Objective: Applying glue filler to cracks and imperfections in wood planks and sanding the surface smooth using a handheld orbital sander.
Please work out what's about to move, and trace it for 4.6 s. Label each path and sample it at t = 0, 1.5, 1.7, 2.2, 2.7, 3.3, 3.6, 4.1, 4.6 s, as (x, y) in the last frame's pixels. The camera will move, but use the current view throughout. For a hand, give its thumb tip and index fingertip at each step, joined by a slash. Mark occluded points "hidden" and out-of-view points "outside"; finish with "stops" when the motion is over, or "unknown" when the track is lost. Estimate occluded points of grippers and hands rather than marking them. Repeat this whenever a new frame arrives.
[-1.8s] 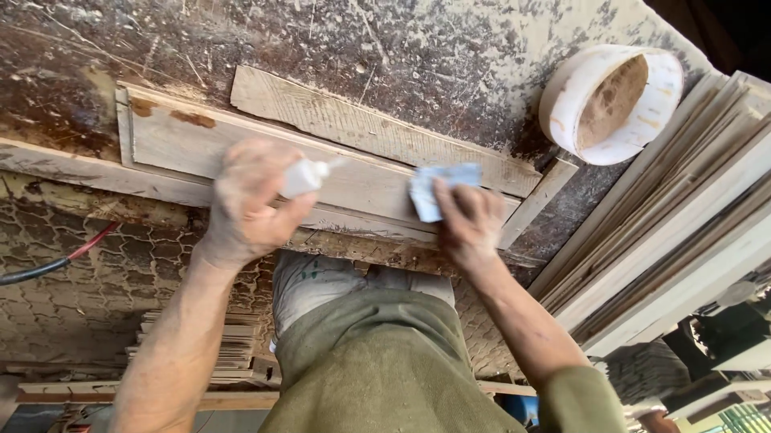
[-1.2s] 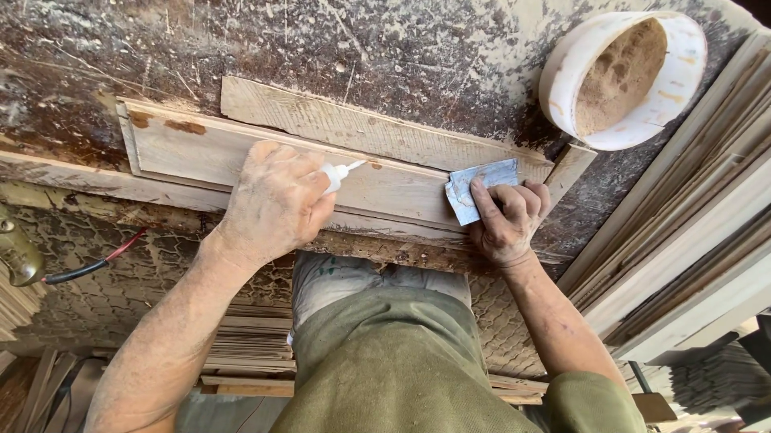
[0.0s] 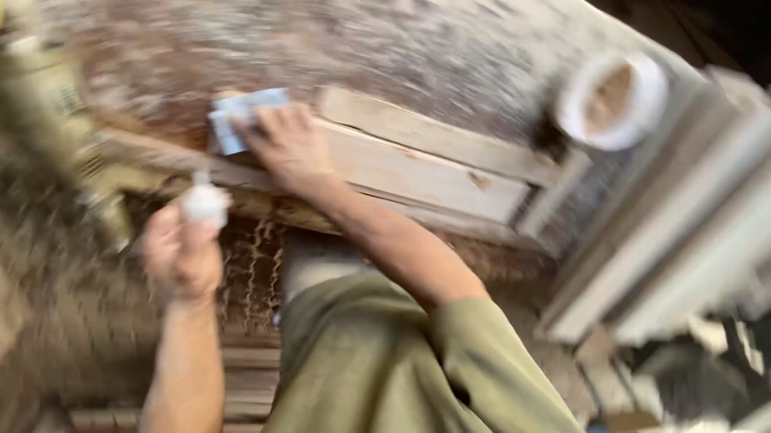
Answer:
small white glue bottle: (204, 204) (586, 133) (582, 139) stops
folded blue sandpaper: (247, 119) hidden (546, 198) stops
handheld sander with yellow disc: (58, 114) (58, 114) (58, 114) outside outside (196, 320) (209, 339) (128, 263) (266, 221)
left hand: (215, 219)/(191, 207) (314, 206)/(310, 205) (137, 166)/(88, 169) (8, 121)/outside (35, 272)/(27, 220) (243, 288)/(190, 296) (261, 312)/(192, 315) (196, 262)/(136, 238) (287, 244)/(247, 207)
right hand: (268, 146)/(235, 122) (556, 127)/(606, 112) (557, 178)/(601, 168) (230, 241)/(232, 193) (179, 318)/(194, 277) (316, 314)/(311, 286) (330, 318)/(314, 285) (370, 297)/(353, 277) (441, 226)/(459, 192)

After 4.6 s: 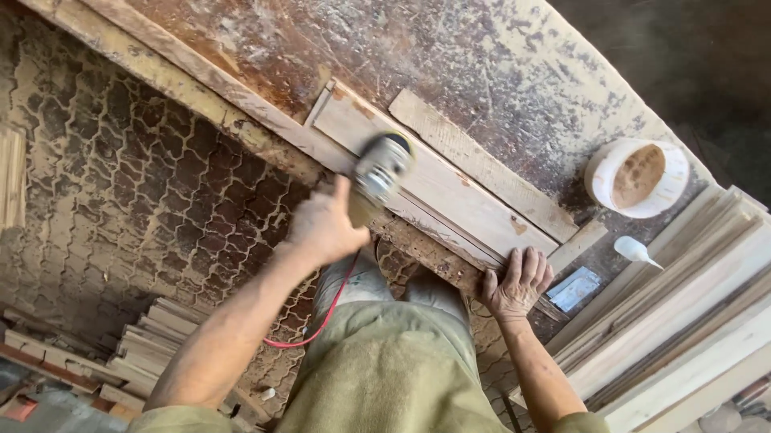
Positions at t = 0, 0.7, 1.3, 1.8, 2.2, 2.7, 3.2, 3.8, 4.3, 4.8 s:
handheld sander with yellow disc: (367, 198) (330, 168) (454, 249) (465, 246) (504, 262) (516, 281) (303, 171) (497, 276) (324, 177) (446, 256)
left hand: (362, 227)/(343, 185) (336, 204)/(309, 170) (442, 271)/(422, 235) (447, 269)/(424, 226) (483, 282)/(469, 246) (495, 302)/(487, 264) (314, 191)/(282, 159) (469, 296)/(468, 261) (339, 193)/(291, 157) (429, 277)/(423, 242)
right hand: (485, 270)/(514, 246) (488, 269)/(514, 245) (483, 268)/(513, 247) (516, 280)/(541, 265) (547, 278)/(570, 268) (555, 257)/(557, 252) (537, 240)/(547, 256) (542, 238)/(550, 257) (540, 232)/(547, 250) (543, 232)/(552, 252)

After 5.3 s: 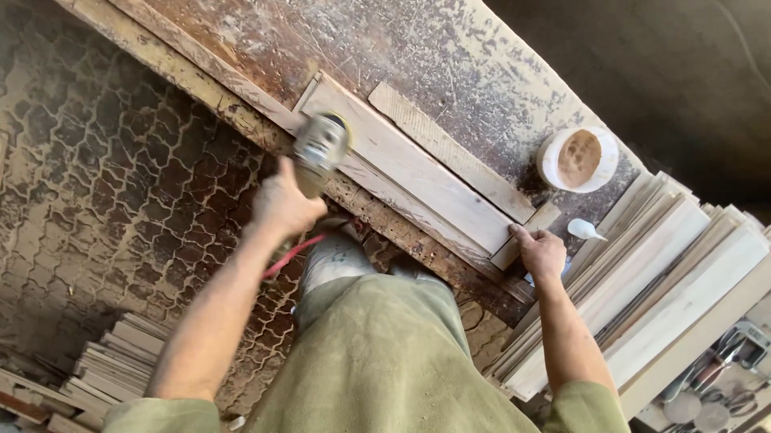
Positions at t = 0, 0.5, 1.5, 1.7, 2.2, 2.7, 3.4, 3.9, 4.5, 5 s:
handheld sander with yellow disc: (311, 171) (347, 269) (199, 313) (202, 306) (222, 272) (273, 244) (328, 177) (330, 177) (333, 177) (333, 186)
pale wood plank with patched spots: (407, 166) (403, 163) (428, 69) (365, 84) (368, 91) (401, 141) (400, 165) stops
left hand: (316, 202)/(296, 174) (350, 302)/(330, 270) (219, 321)/(195, 314) (222, 316)/(201, 313) (241, 288)/(221, 274) (280, 270)/(256, 248) (334, 209)/(304, 178) (338, 208)/(306, 175) (341, 208)/(307, 173) (339, 214)/(309, 188)
right hand: (511, 230)/(521, 245) (404, 170)/(427, 149) (409, 66)/(393, 71) (339, 103)/(328, 97) (349, 143)/(372, 154) (389, 202)/(400, 193) (400, 210)/(401, 209) stops

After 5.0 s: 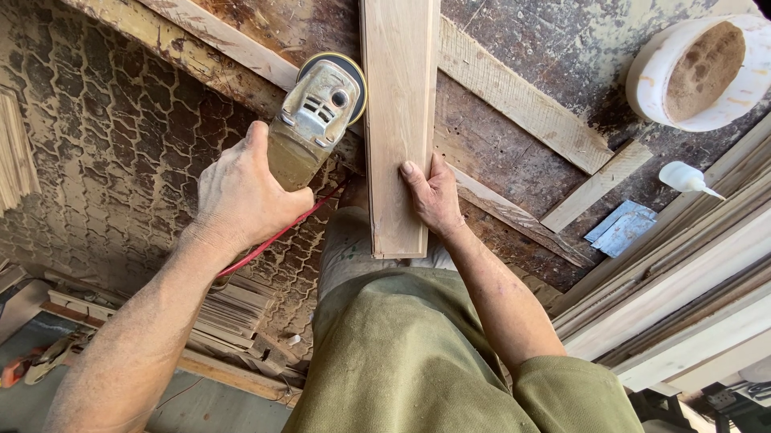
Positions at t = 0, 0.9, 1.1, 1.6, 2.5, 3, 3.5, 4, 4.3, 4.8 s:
handheld sander with yellow disc: (300, 147) (287, 194) (277, 165) (292, 174) (286, 181) (222, 7) (240, 20) (272, 137) (296, 205) (273, 290)
pale wood plank with patched spots: (400, 96) (402, 90) (404, 93) (401, 89) (381, 73) (382, 55) (379, 56) (380, 60) (385, 71) (399, 71)
left hand: (313, 188)/(269, 151) (299, 228)/(266, 200) (294, 197)/(256, 162) (290, 209)/(260, 174) (279, 213)/(256, 173) (246, 61)/(195, 7) (262, 76)/(204, 15) (279, 173)/(245, 141) (301, 235)/(271, 210) (310, 316)/(255, 285)
right hand: (401, 163)/(406, 163) (411, 153)/(411, 162) (416, 152)/(413, 160) (417, 149)/(412, 162) (410, 147)/(406, 164) (404, 149)/(405, 162) (401, 148)/(404, 158) (402, 148)/(403, 159) (407, 151)/(409, 162) (414, 116)/(413, 124)

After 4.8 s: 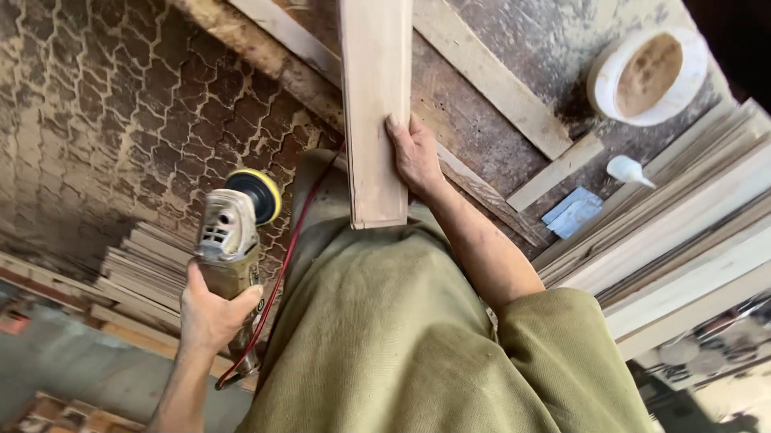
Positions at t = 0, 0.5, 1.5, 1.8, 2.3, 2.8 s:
handheld sander with yellow disc: (229, 265) (271, 266) (293, 241) stops
pale wood plank with patched spots: (377, 72) (371, 44) (377, 51) stops
left hand: (263, 293)/(210, 258) (299, 288)/(255, 269) (311, 264)/(286, 250) stops
right hand: (386, 114)/(385, 122) (358, 103)/(367, 111) (372, 96)/(370, 96) stops

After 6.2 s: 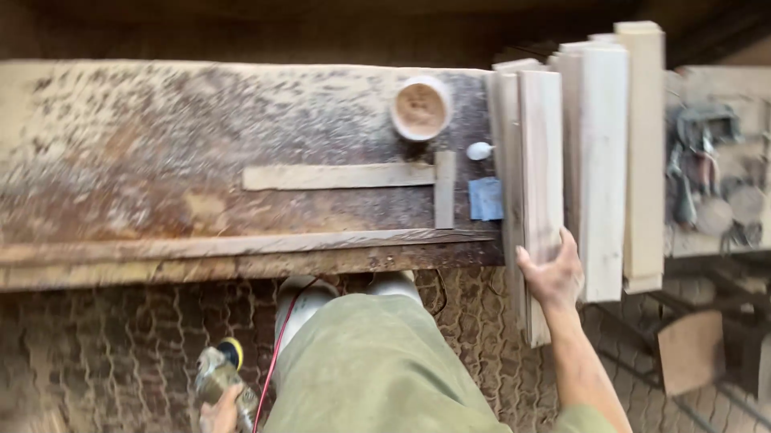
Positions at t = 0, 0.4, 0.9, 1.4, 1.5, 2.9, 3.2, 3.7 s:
handheld sander with yellow disc: (223, 385) outside (206, 414) (202, 365) (185, 375) (413, 275) (396, 286) (402, 278)
pale wood plank with pinkish streak: (543, 198) (328, 276) (296, 254) (320, 240) (323, 239) (326, 246) stops
left hand: (242, 397)/(229, 416) (266, 426)/(253, 427) (231, 422)/(211, 419) (221, 373)/(197, 369) (208, 379)/(181, 373) (423, 299)/(389, 281) (412, 307)/(380, 291) (418, 301)/(381, 281)
right hand: (518, 250)/(558, 226) (380, 289)/(367, 257) (360, 263)/(353, 233) (360, 238)/(356, 223) (363, 235)/(356, 224) (461, 270)/(464, 259) (466, 253)/(465, 243) (462, 250)/(459, 247)

